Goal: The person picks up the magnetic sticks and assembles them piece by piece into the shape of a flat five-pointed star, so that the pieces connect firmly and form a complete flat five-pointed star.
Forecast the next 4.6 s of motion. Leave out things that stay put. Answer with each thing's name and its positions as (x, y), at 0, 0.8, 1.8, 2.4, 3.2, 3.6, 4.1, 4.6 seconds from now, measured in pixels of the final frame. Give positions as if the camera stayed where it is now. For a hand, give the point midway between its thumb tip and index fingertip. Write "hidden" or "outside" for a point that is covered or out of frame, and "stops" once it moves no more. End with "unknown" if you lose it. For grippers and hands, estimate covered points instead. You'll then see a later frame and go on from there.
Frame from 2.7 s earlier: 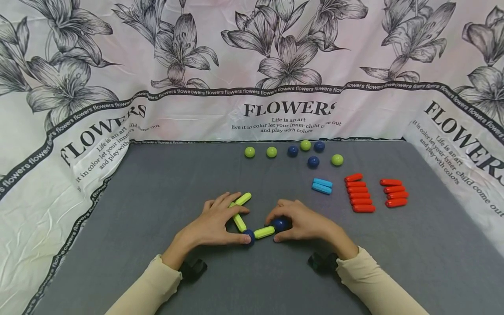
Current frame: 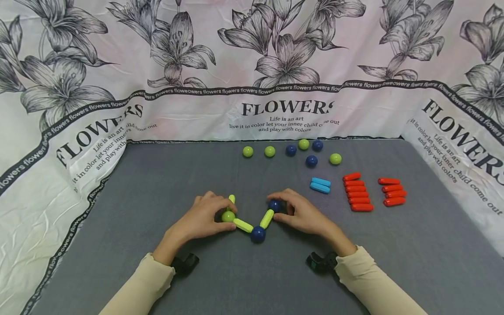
right hand: (274, 207) (274, 206) (276, 211) (276, 211) (279, 205) (308, 185) (316, 185) (315, 184)

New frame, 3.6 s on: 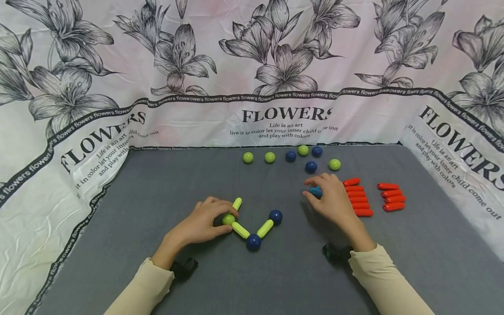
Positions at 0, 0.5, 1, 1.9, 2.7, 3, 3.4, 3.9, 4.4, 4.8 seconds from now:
right hand: (307, 188) (315, 189) (314, 188) (313, 187) (300, 193) (294, 199) (288, 197) (284, 187) (305, 166) (315, 165)

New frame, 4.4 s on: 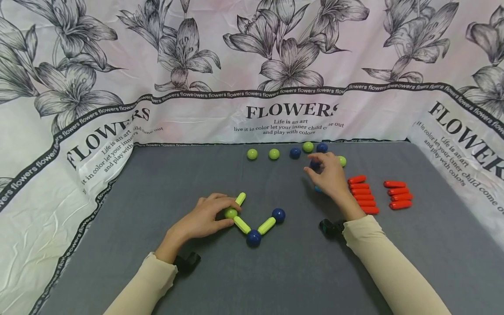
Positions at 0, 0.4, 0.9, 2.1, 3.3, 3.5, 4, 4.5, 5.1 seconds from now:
dark blue magnetic ball: (315, 164) (316, 164) (321, 173) (309, 178) stops
light blue magnetic stick: (324, 185) (324, 185) (324, 185) (319, 178) (281, 199) (278, 200) (281, 198) (276, 199) (275, 201)
right hand: (310, 163) (320, 163) (325, 171) (319, 177) (281, 195) (280, 195) (283, 192) (278, 196) (277, 197)

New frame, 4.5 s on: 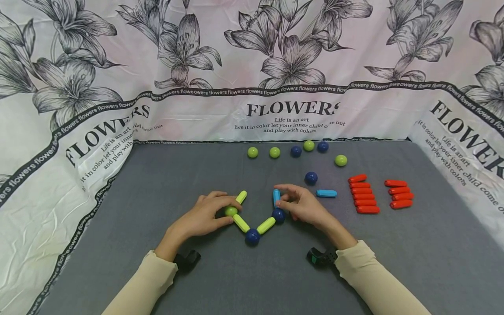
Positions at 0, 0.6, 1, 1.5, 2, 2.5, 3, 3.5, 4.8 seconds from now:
dark blue magnetic ball: (311, 178) (311, 178) (311, 178) (311, 178) (311, 178) (310, 182) (309, 180) (306, 178) (252, 186)
right hand: (279, 195) (277, 196) (278, 195) (292, 184) (315, 172) (312, 180) (311, 178) (307, 177) (255, 185)

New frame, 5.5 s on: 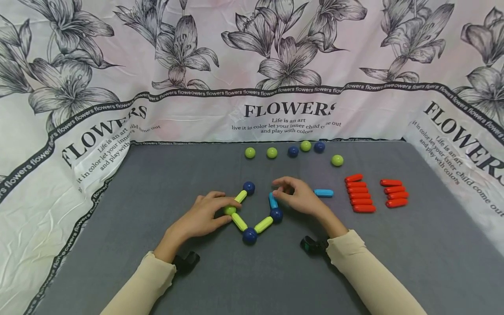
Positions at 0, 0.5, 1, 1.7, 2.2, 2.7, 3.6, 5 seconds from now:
light blue magnetic stick: (324, 192) (324, 192) (324, 192) (324, 192) hidden hidden (323, 192) (262, 184)
right hand: (276, 189) (274, 195) (274, 194) (287, 187) (309, 181) (310, 182) (321, 194) (265, 186)

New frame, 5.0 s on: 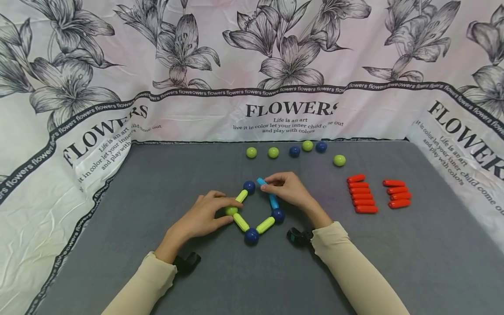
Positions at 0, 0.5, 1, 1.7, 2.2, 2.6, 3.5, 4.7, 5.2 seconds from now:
dark blue magnetic ball: (277, 215) (279, 216) (279, 217) (278, 221) (279, 224) stops
light blue magnetic stick: (273, 201) (276, 205) (276, 206) stops
lime green magnetic ball: (339, 160) (339, 160) (339, 160) (339, 160) (339, 160) (339, 160) (339, 160) (328, 167) (280, 186)
right hand: (266, 186) (263, 193) (266, 195) (270, 197) (273, 196) (275, 196) (308, 167) (325, 164) (280, 186)

